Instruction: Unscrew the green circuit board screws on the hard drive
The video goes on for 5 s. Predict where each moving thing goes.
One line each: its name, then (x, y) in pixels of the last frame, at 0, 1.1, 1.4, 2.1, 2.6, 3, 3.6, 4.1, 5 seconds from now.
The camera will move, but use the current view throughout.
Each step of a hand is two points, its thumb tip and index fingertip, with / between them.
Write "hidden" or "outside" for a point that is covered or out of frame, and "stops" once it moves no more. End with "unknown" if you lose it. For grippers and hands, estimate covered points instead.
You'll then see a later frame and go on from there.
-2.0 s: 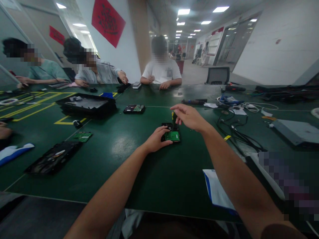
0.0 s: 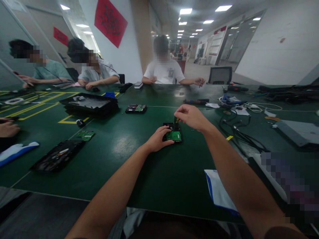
right hand: (174, 114)/(176, 115) (174, 112)/(172, 113) (174, 113)/(176, 114) (174, 111)/(173, 114) (173, 112)/(178, 110) (175, 112)/(175, 109) (177, 111)/(177, 109) stops

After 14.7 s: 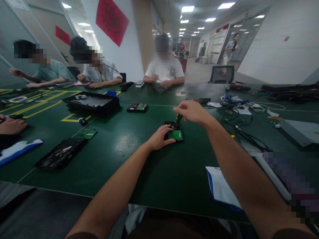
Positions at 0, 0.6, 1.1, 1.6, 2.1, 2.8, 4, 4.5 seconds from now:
right hand: (174, 109)/(178, 113) (171, 106)/(174, 110) (172, 112)/(171, 112) (174, 115)/(175, 111) (181, 116)/(178, 110) (180, 113)/(181, 113) (178, 118)/(177, 117) (175, 121)/(174, 119)

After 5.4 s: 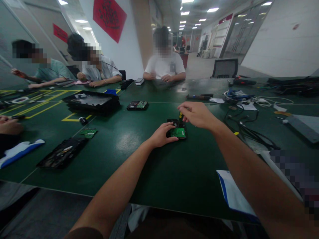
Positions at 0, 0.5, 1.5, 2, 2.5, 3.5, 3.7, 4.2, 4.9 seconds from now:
yellow and black screwdriver: (181, 116) (181, 117) (181, 116) (181, 115) (181, 115) (188, 115) (191, 115) (196, 115) (196, 120)
hard drive with green circuit board: (176, 129) (177, 129) (176, 129) (177, 129) (177, 130) (180, 131) (181, 132) (183, 131) (184, 133)
left hand: (178, 140)/(177, 127) (178, 140)/(177, 127) (178, 140)/(177, 127) (178, 140)/(177, 127) (178, 140)/(177, 127) (182, 142)/(179, 129) (184, 142)/(181, 129) (185, 142)/(183, 130) (185, 144)/(185, 132)
right hand: (180, 108)/(178, 112) (177, 107)/(177, 112) (179, 107)/(180, 110) (181, 105)/(177, 109) (179, 106)/(179, 109) (186, 115)/(187, 107) (188, 116)/(189, 108) (194, 120)/(195, 107) (194, 126)/(199, 111)

